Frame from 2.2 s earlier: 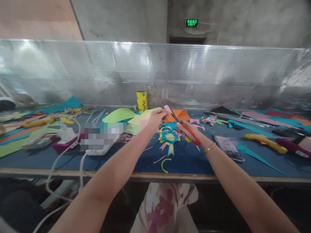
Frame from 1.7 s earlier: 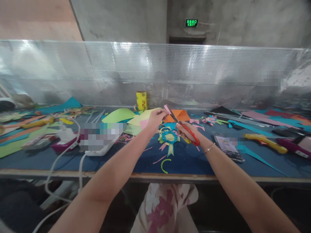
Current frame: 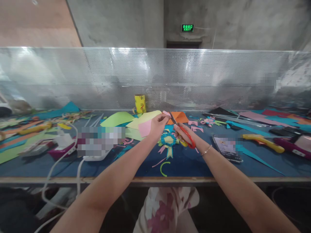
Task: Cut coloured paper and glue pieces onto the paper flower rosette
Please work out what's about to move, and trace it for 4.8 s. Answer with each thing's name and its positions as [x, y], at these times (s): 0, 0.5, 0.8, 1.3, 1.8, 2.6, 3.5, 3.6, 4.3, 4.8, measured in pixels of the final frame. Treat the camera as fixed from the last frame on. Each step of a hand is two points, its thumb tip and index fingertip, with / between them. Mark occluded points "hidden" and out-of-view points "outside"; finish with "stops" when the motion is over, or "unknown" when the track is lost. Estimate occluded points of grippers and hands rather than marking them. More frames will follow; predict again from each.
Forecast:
red and yellow scissors: [181, 131] [181, 131] [181, 130] [183, 131] [183, 131] [182, 131] [186, 130] [185, 132] [189, 134] [189, 134]
small pink paper piece: [166, 114] [166, 113] [165, 113] [166, 113] [166, 114] [166, 113] [168, 116] [170, 119] [178, 126] [175, 125]
yellow hot glue gun: [263, 142] [263, 142] [263, 142] [263, 142] [263, 142] [263, 142] [263, 142] [263, 142] [263, 142] [257, 139]
left hand: [168, 119]/[169, 119] [169, 118]/[169, 120] [167, 117]/[167, 119] [165, 117]/[164, 118] [166, 117]/[165, 119] [166, 117]/[165, 118] [168, 121]/[166, 122] [171, 124]/[168, 125] [178, 131]/[177, 131] [178, 129]/[174, 129]
right hand: [173, 125]/[176, 132] [172, 127]/[176, 131] [173, 128]/[176, 132] [174, 128]/[176, 134] [174, 128]/[176, 133] [174, 128]/[177, 133] [178, 129]/[181, 127] [184, 134]/[186, 129] [177, 126]/[179, 129] [248, 135]/[260, 137]

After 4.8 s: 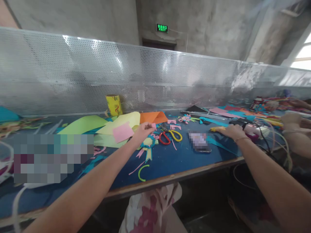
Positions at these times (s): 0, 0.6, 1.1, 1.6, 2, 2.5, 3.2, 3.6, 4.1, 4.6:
small pink paper piece: [154, 126] [166, 135] [170, 152] [169, 154] [170, 153] [169, 152] [169, 151] [169, 151] [169, 149] [155, 124]
yellow hot glue gun: [221, 130] [218, 120] [189, 137] [212, 117] [208, 122] [189, 133] [184, 138] [185, 138] [190, 132] [210, 127]
left hand: [156, 130]/[153, 130] [166, 137]/[165, 139] [170, 150]/[169, 152] [169, 151]/[169, 153] [167, 149]/[168, 153] [167, 149]/[168, 152] [168, 148]/[169, 152] [168, 148]/[169, 152] [168, 146]/[169, 148] [154, 126]/[151, 124]
right hand: [215, 128]/[223, 128] [219, 125]/[224, 123] [195, 142]/[198, 139] [212, 125]/[216, 122] [207, 129]/[213, 124] [192, 141]/[195, 133] [188, 146]/[190, 139] [189, 145]/[190, 140] [193, 141]/[196, 134] [206, 128]/[210, 128]

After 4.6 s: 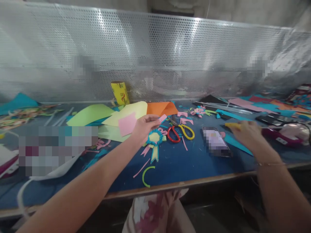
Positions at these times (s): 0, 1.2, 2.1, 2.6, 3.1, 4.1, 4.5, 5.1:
small pink paper piece: [163, 118] [160, 113] [166, 117] [167, 115] [160, 122] stops
yellow hot glue gun: [235, 127] [245, 133] stops
blue and yellow paper rosette: [154, 138] [154, 138] [156, 139] [149, 122] [145, 114] [150, 119] [148, 118] [150, 120]
left hand: [162, 122]/[159, 118] [158, 119]/[156, 117] [157, 140]/[155, 129] [149, 119]/[145, 111] [143, 112]/[136, 104] [149, 116]/[144, 107] [147, 116]/[141, 110] [149, 117]/[143, 111]
right hand: [228, 126]/[232, 127] [159, 117]/[160, 120] [162, 122]/[168, 123] [164, 119]/[166, 121] [163, 129]/[165, 130] [161, 128]/[164, 133] [162, 130]/[167, 135] [162, 126]/[165, 131]

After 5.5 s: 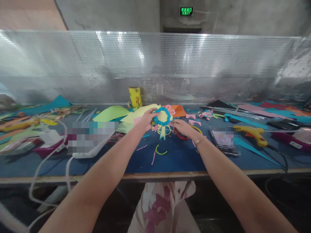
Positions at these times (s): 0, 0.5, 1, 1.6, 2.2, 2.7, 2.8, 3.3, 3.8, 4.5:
right hand: [171, 125]/[172, 129] [170, 124]/[173, 128] [170, 124]/[170, 127] [170, 122]/[170, 121] [171, 122]/[170, 120] [171, 121]/[170, 119] [171, 120]/[171, 120] stops

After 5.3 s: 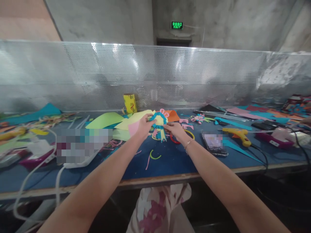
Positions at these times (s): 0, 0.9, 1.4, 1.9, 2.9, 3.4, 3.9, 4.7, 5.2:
red and yellow scissors: [179, 137] [179, 137] [179, 137] [179, 137] [180, 136] [177, 124] [170, 125] [175, 122] [177, 121]
blue and yellow paper rosette: [159, 120] [159, 132] [160, 137] stops
pink paper sheet: [133, 128] [133, 128] [133, 128] [137, 130] [130, 125] [141, 107] [153, 108] [163, 112] [163, 114]
left hand: [157, 121]/[153, 116] [156, 125]/[155, 122] [138, 120]/[136, 124] [146, 131]/[142, 129] [137, 131]/[136, 126] [137, 113]/[138, 111] [153, 121]/[151, 116] [163, 125]/[163, 121] [162, 126]/[163, 125]
right hand: [162, 126]/[164, 128] [165, 127]/[166, 128] [167, 128]/[170, 131] [174, 126]/[176, 131] [178, 137]/[182, 130] [175, 127]/[176, 122] [164, 124]/[166, 121] [170, 121]/[175, 114] [172, 119]/[175, 112]

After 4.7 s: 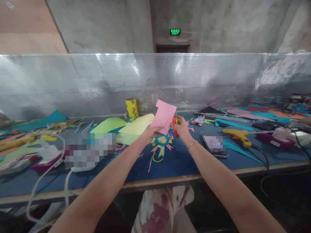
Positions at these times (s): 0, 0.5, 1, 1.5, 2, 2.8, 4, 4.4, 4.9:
red and yellow scissors: [175, 125] [177, 124] [172, 126] [166, 129] [166, 129] [166, 128] [168, 130] stops
pink paper sheet: [163, 116] [163, 118] [141, 107] [142, 106] [143, 106] [143, 105] [150, 114] stops
left hand: [164, 128]/[163, 124] [163, 129]/[163, 128] [152, 118]/[151, 118] [154, 118]/[153, 117] [155, 118]/[154, 118] [155, 118]/[154, 118] [156, 119]/[156, 117] [156, 119]/[157, 118] [158, 120]/[158, 119]

